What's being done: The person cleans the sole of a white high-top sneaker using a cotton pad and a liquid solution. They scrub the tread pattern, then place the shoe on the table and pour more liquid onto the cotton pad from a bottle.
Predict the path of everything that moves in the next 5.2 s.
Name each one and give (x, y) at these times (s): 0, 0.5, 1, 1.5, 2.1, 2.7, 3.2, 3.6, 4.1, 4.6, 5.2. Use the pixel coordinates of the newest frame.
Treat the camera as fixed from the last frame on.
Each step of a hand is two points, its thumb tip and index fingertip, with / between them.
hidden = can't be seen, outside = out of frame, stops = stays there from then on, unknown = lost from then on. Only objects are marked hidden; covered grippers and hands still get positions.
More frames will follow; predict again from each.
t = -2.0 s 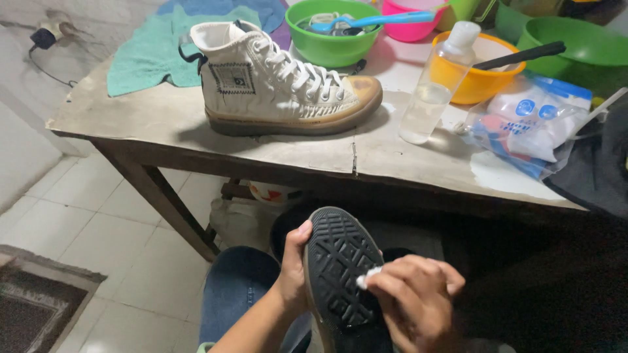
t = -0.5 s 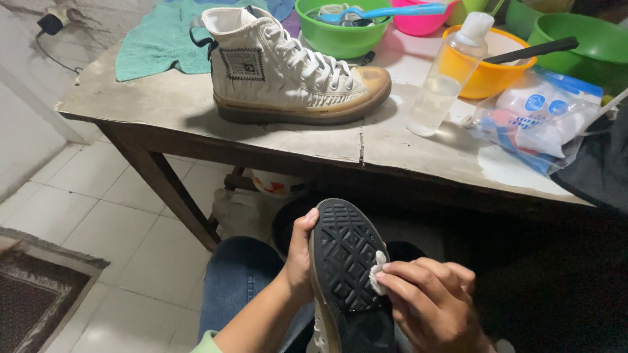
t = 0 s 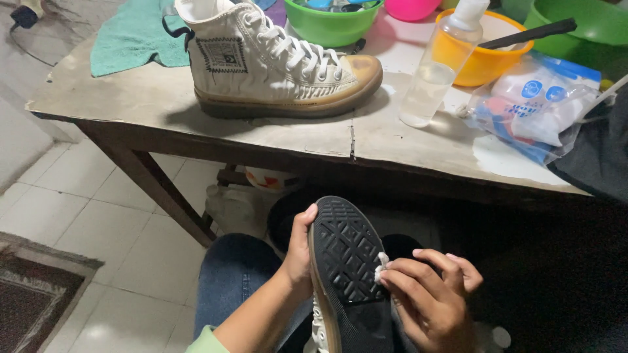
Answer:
white cotton pad: (381, 268) (365, 281) (354, 286) (372, 251) (362, 242) (345, 244) (351, 232) (327, 242) (344, 208) (335, 212) (331, 205)
left hand: (312, 205)/(338, 220) (315, 207)/(332, 220) (328, 210)/(361, 228) (319, 214)/(341, 224) (317, 214)/(341, 223) (316, 210)/(348, 224) (318, 210)/(349, 226) (318, 206)/(342, 230) (316, 205)/(356, 217) (322, 198)/(358, 225) (322, 207)/(356, 217)
right hand: (390, 285)/(383, 275) (369, 296)/(362, 291) (361, 291)/(360, 285) (379, 259)/(374, 253) (365, 250)/(363, 246) (346, 255)/(345, 248) (350, 246)/(350, 240) (328, 255)/(328, 249) (347, 213)/(345, 213) (338, 210)/(339, 210) (337, 202)/(335, 207)

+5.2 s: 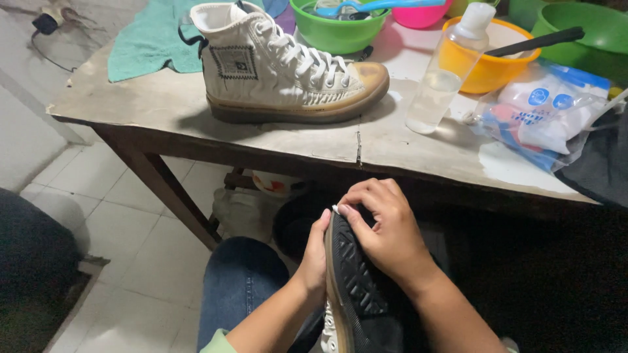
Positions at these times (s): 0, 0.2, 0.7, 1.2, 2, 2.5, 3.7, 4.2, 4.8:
white cotton pad: (337, 209) (352, 203) (345, 210) (358, 204) (339, 221) (337, 221) (335, 220) (336, 210) (370, 226)
left hand: (327, 211)/(361, 221) (325, 211)/(363, 223) (323, 213)/(359, 225) (335, 210)/(372, 226) (338, 212)/(374, 215) (335, 211)/(365, 216) (338, 214)/(362, 221) (335, 216)/(356, 222) (317, 214)/(354, 244)
right hand: (343, 207)/(341, 211) (359, 200)/(357, 204) (351, 218)/(348, 217) (368, 206)/(364, 202) (348, 231)/(340, 227) (344, 223)/(337, 223) (346, 226)/(338, 228) (344, 209)/(340, 211) (378, 233)/(373, 232)

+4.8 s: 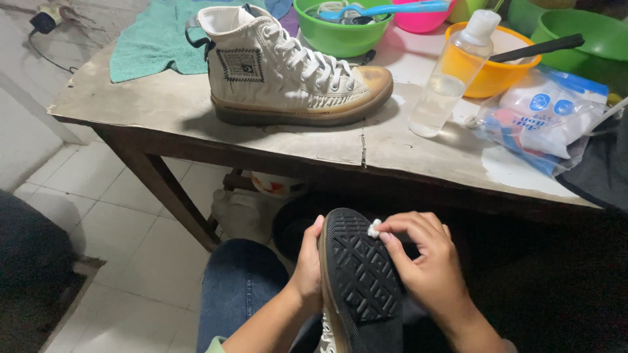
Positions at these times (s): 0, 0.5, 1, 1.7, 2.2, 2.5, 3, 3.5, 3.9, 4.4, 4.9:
white high-top sneaker with black sole: (360, 289) (365, 292) (362, 293) (355, 292) (356, 291) (356, 291) (361, 278) (388, 223) (406, 145) (424, 107) (424, 75)
white cotton pad: (374, 228) (379, 220) (381, 259) (372, 280) (365, 302) (358, 314) (431, 259) (443, 124) hidden hidden hidden
small clear bottle of solution: (452, 76) (452, 76) (452, 76) (452, 76) (452, 76) (452, 76) (452, 76) (452, 76) (452, 80) (428, 44) (437, 26)
left hand: (320, 216)/(357, 246) (327, 218)/(364, 244) (325, 217)/(360, 251) (316, 217)/(353, 248) (318, 217)/(356, 246) (315, 217)/(350, 246) (317, 206)/(360, 211) (327, 136)/(363, 152) (348, 74)/(397, 75) (375, 37)/(419, 46) outside
right hand: (382, 235)/(377, 234) (388, 232)/(380, 223) (389, 266)/(383, 249) (385, 280)/(379, 275) (380, 315)/(366, 303) (370, 327)/(355, 315) (443, 249)/(435, 247) (451, 126)/(446, 121) (431, 88)/(477, 22) (413, 50)/(439, 8) (461, 25)/outside

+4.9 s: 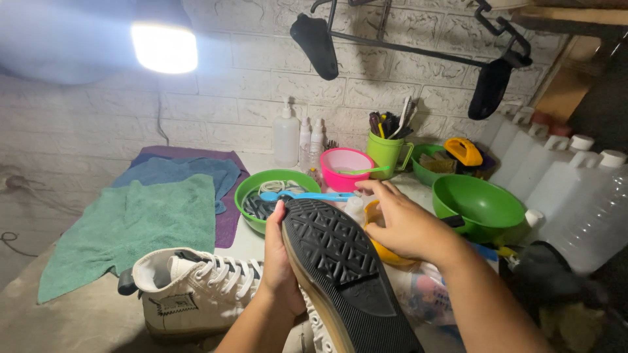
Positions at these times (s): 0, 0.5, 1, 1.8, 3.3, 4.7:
white high-top sneaker with black sole: (345, 284) (326, 245) (317, 237) (321, 237) (242, 333) (229, 343)
small clear bottle of solution: (355, 214) (354, 221) (353, 227) stops
clear ribbed plastic jar: hidden hidden (332, 151) (325, 136) (383, 291) (382, 316)
left hand: (280, 202)/(328, 208) (272, 179)/(316, 185) (270, 191)/(306, 189) (276, 191)/(311, 192) outside/(351, 313) (193, 290)/(182, 300)
right hand: (371, 226)/(354, 189) (326, 154)/(326, 155) (319, 163)/(316, 170) (340, 137)/(332, 137) (406, 322)/(401, 314) outside/(268, 343)

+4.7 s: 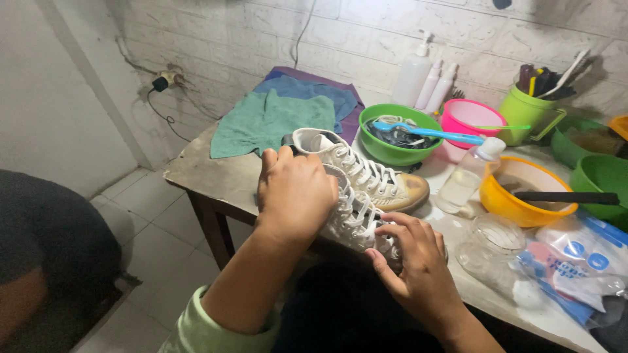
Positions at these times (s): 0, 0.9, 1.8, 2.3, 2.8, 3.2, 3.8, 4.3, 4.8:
white high-top sneaker with black sole: (345, 224) (340, 212) (345, 225) (343, 221) (340, 214) (343, 218) (345, 217) (347, 215) (333, 214)
left hand: (325, 175)/(313, 182) (337, 150)/(331, 160) (334, 191)/(330, 175) (325, 171)/(304, 180) (332, 162)/(335, 170) (317, 163)/(335, 168) (319, 175)/(331, 168) (311, 178)/(320, 183) (314, 165)/(328, 150)
right hand: (371, 255)/(378, 234) (374, 248)/(377, 221) (385, 276)/(398, 237) (390, 269)/(404, 228) (361, 211)/(356, 183) (352, 169)/(334, 153) (342, 169)/(339, 163) (358, 161)/(352, 163) (350, 193)/(338, 165)

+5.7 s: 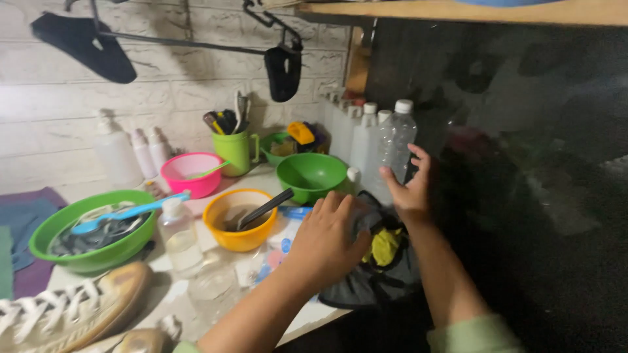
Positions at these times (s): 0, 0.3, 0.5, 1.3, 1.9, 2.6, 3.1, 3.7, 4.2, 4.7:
large clear plastic bottle: (395, 152) (392, 146) (389, 150) (251, 290) (334, 244) (320, 207) (308, 194) (308, 191) stops
white bottle cap: (403, 106) (397, 109) (389, 116) (135, 306) (168, 276) (186, 286) (189, 292) stops
left hand: (364, 235)/(363, 211) (387, 196)/(378, 180) (385, 191)/(364, 162) (153, 315)/(155, 286) (185, 266)/(170, 287) (203, 293)/(191, 275) (209, 299)/(198, 276) stops
right hand: (385, 170)/(409, 147) (368, 167)/(410, 142) (370, 171)/(409, 141) (281, 336)/(253, 251) (332, 270)/(281, 225) (310, 219)/(264, 215) (296, 211)/(251, 211) stops

